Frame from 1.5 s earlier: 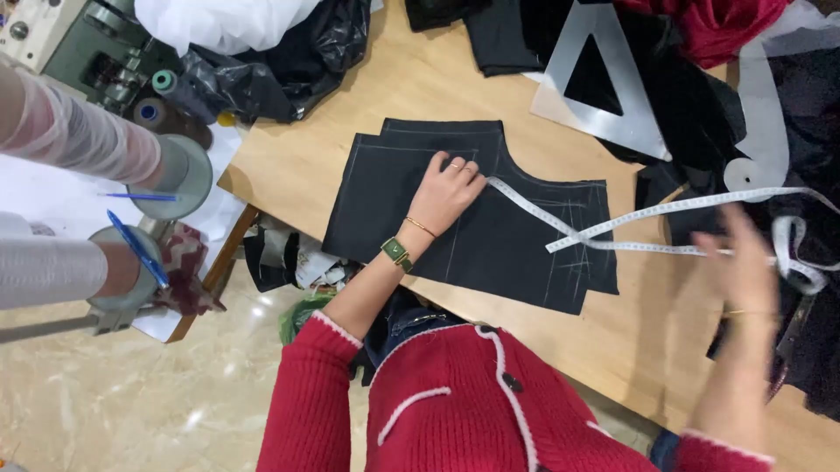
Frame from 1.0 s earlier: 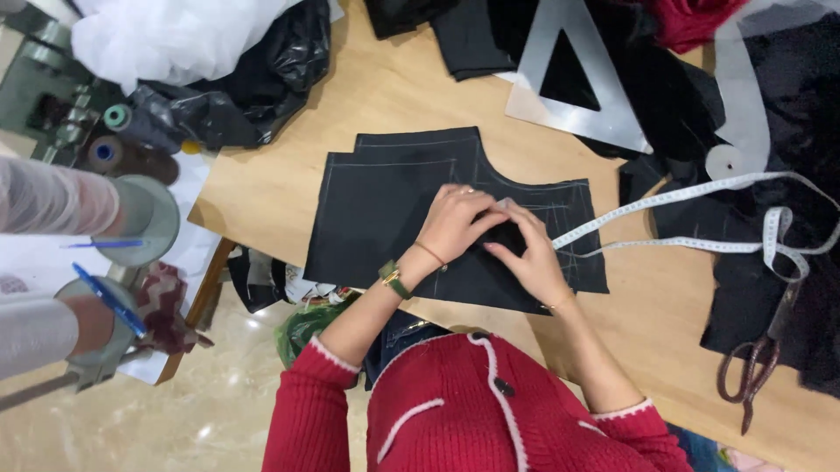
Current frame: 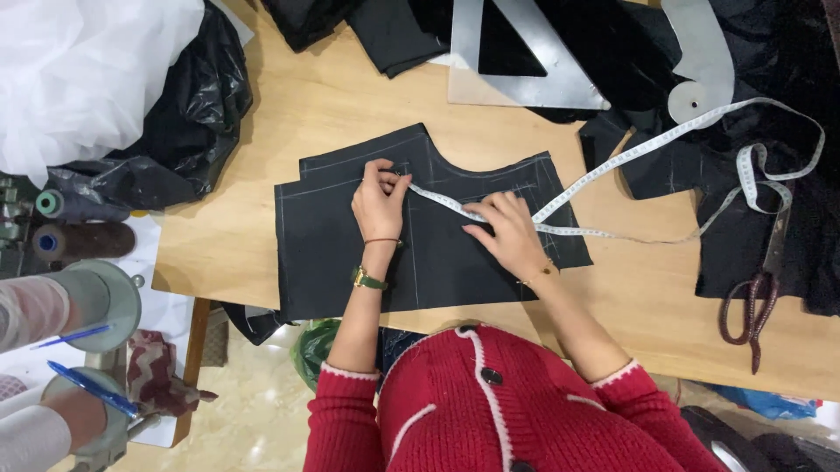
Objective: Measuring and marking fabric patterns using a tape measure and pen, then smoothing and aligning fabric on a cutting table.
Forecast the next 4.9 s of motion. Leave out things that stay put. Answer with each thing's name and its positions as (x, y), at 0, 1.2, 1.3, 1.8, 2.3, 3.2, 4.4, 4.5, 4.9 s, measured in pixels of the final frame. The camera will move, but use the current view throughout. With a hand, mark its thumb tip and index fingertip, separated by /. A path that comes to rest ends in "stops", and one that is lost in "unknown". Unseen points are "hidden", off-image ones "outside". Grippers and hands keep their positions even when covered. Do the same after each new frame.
white tape measure: (663, 139) (672, 132) (670, 133) (665, 135) (664, 137) (682, 127) (687, 125) (691, 125) (696, 122)
left hand: (406, 180)/(391, 168) (416, 181)/(387, 162) (416, 182)/(386, 162) (418, 182)/(384, 161) (417, 182)/(384, 163) (449, 196)/(443, 196) (487, 195)/(482, 192) stops
right hand: (465, 228)/(466, 211) (433, 200)/(431, 199) (437, 200)/(433, 197) (456, 205)/(457, 203) (456, 205)/(457, 205) (488, 201)/(491, 203) (509, 197)/(511, 191) (534, 196)/(537, 191) (555, 189)/(552, 188)

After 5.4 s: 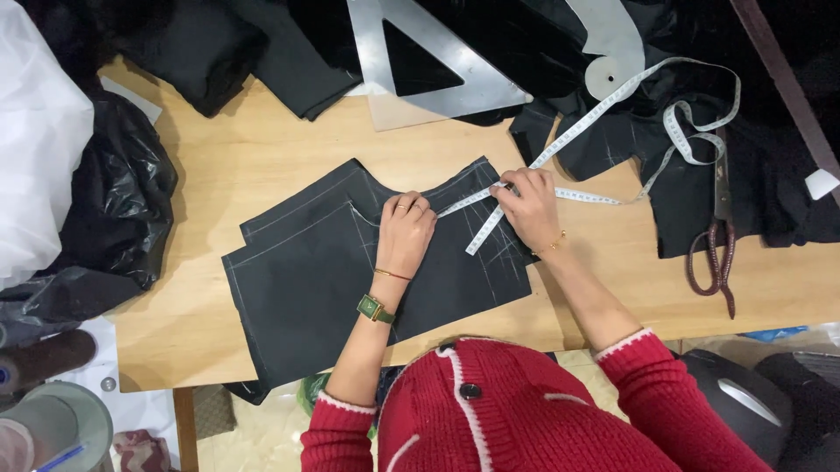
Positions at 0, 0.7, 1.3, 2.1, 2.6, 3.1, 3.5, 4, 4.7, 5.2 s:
left hand: (435, 215)/(432, 215) (433, 216)/(430, 215) (364, 192)/(356, 201) (356, 182)/(350, 176) (352, 183)/(346, 175) (354, 183)/(347, 174) (355, 182)/(347, 174) (357, 184)/(347, 175) (357, 182)/(347, 173) (400, 197)/(398, 196)
right hand: (494, 189)/(495, 191) (497, 190)/(495, 192) (390, 195)/(389, 197) (371, 191)/(370, 190) (382, 195)/(384, 198) (381, 193)/(385, 200) (379, 192)/(384, 198) (389, 207)/(394, 200) (407, 201)/(411, 203) (406, 199)/(413, 202)

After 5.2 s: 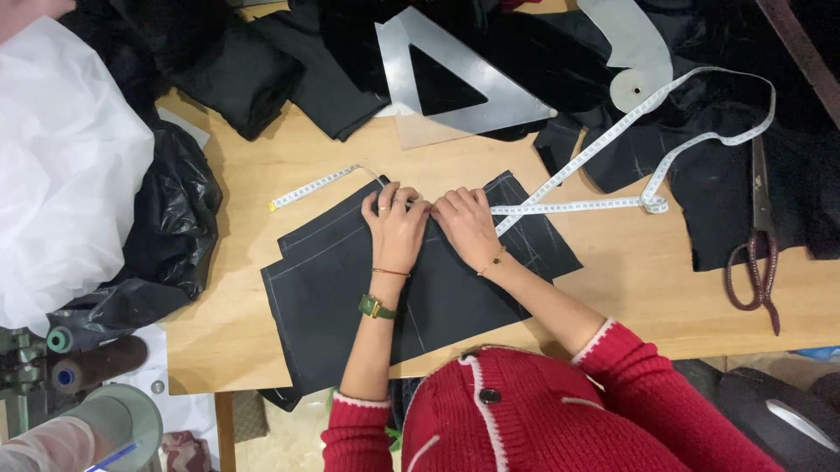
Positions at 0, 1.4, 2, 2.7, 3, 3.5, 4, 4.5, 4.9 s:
white tape measure: (626, 122) (624, 119) (629, 114) (634, 113) (644, 107) (648, 155) (770, 215) (753, 203) (839, 178)
chalk-marked dark fabric pattern pieces: (407, 281) (407, 281) (407, 281) (407, 281) (407, 281) (387, 279) (345, 264) (408, 233) (408, 233)
left hand: (426, 209)/(424, 208) (456, 198)/(452, 198) (452, 192)/(451, 194) (454, 191)/(452, 195) (468, 222)/(451, 189) (432, 266)/(406, 234) (371, 266)/(343, 235) (630, 289)/(612, 248) (648, 281)/(629, 246)
right hand: (432, 210)/(439, 213) (463, 203)/(467, 205) (519, 170)/(523, 173) (524, 174)/(518, 173) (557, 190)/(535, 164) (575, 185)/(582, 188) outside (759, 231)/(780, 199) outside

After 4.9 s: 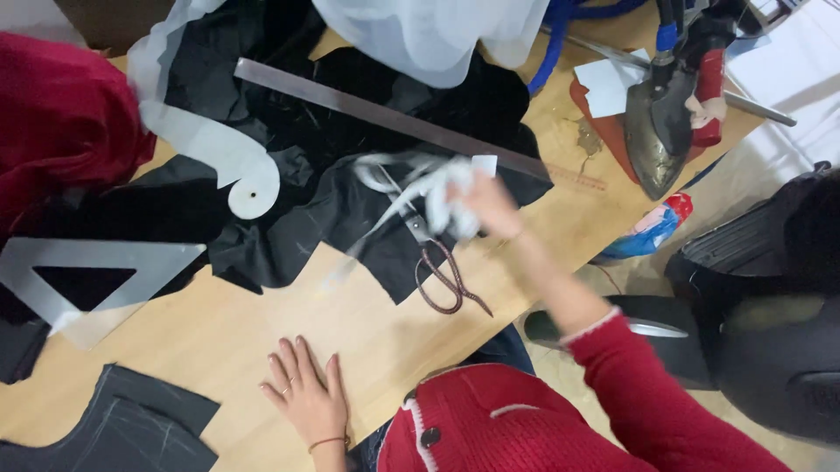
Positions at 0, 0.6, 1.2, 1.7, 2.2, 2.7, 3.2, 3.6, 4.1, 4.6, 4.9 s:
white tape measure: (433, 187) (540, 85) stops
chalk-marked dark fabric pattern pieces: (118, 433) (118, 433) (118, 433) (118, 433) (118, 433) (118, 433) (118, 433) (118, 433) (118, 433) outside outside
white tailor's chalk: (484, 165) (482, 167) (631, 176) (620, 112) (618, 113) (623, 114) (633, 100) (605, 97) hidden hidden hidden
large tailor's scissors: (425, 241) (425, 241) (425, 241) (425, 241) (425, 241) (425, 241) (425, 241) (425, 241) (427, 247) (430, 253) (427, 258)
left hand: (333, 359)/(297, 341) (331, 358)/(298, 340) (336, 353)/(303, 337) (335, 356)/(303, 339) (331, 354)/(300, 339) (331, 352)/(300, 337) (330, 354)/(300, 338) (332, 357)/(302, 340) (247, 393)/(200, 393) (162, 425)/(105, 422) (94, 434)/(39, 437)
right hand: (448, 188)/(447, 187) (475, 176)/(479, 159) (635, 176)/(634, 174) (620, 119)/(627, 103) (626, 117)/(626, 105) (628, 120)/(629, 109) (633, 105)/(636, 92) (600, 101)/(622, 72) (433, 292)/(434, 257) (434, 301)/(429, 265) (427, 303)/(441, 264)

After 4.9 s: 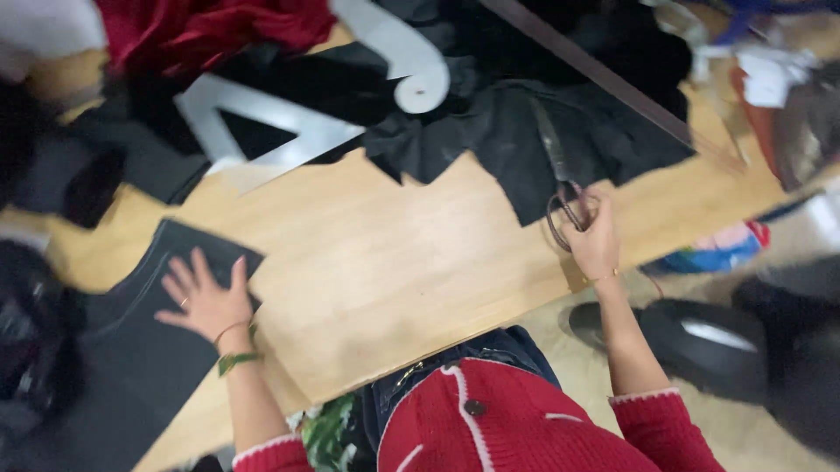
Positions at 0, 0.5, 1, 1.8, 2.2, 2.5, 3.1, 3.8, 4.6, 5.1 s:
chalk-marked dark fabric pattern pieces: (118, 354) (161, 293) (149, 339) stops
large tailor's scissors: (564, 187) (718, 158) (711, 86) (717, 101) (719, 109) stops
long translucent straight ruler: (604, 76) (604, 76) (604, 76) outside outside outside outside outside outside hidden
translucent French curve ruler: (400, 46) (400, 46) (400, 46) (400, 46) (400, 46) (394, 48) outside outside stops
translucent triangular set square: (256, 135) (256, 135) (256, 135) (256, 135) (256, 135) (256, 135) (256, 135) (264, 133) (87, 115) (50, 139)
left hand: (242, 261)/(198, 250) (253, 247)/(210, 242) (405, 256)/(376, 235) (407, 258)/(377, 240) (401, 256)/(370, 242) (378, 205)/(345, 190) (351, 159)/(309, 159) (341, 168)/(317, 148) (111, 141)/(122, 130) (193, 155)/(183, 124)
right hand: (563, 224)/(588, 190) (715, 188)/(738, 169) (707, 93)/(728, 75) (640, 39)/(644, 8) (513, 21)/(509, 15) (437, 72)/(440, 63) outside (514, 132)/(518, 97) (481, 192)/(483, 169) (483, 181)/(499, 151)

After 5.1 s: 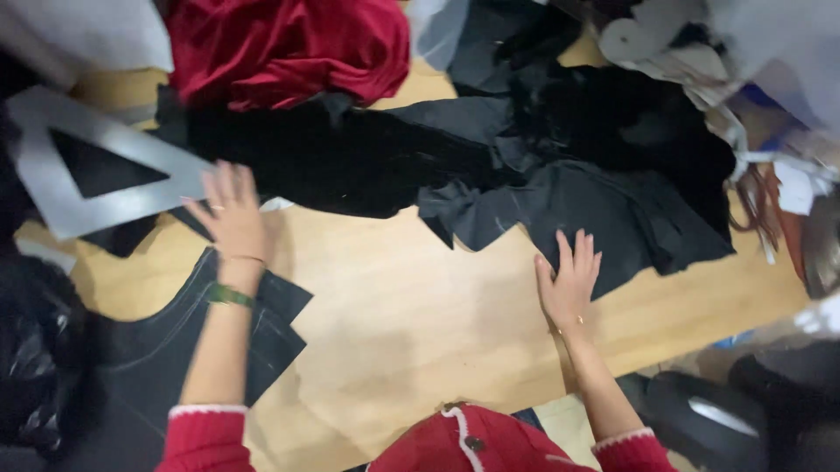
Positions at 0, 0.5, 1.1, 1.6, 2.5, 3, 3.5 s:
translucent triangular set square: (98, 164) (177, 175) stops
large black velvet fabric: (525, 164) (515, 181) (495, 226) (497, 228) (487, 236) (478, 229) (492, 236)
left hand: (248, 198)/(246, 168) (418, 220)/(414, 210) (452, 336)/(436, 331) (410, 328)/(384, 308) (491, 315)/(476, 285) (419, 296)/(395, 269) (555, 377)/(540, 325)
right hand: (538, 259)/(558, 232) (586, 294)/(577, 278) (635, 296)/(642, 268) (622, 301)/(623, 297) (499, 382)/(482, 336) (647, 297)/(650, 277) (542, 363)/(535, 302)

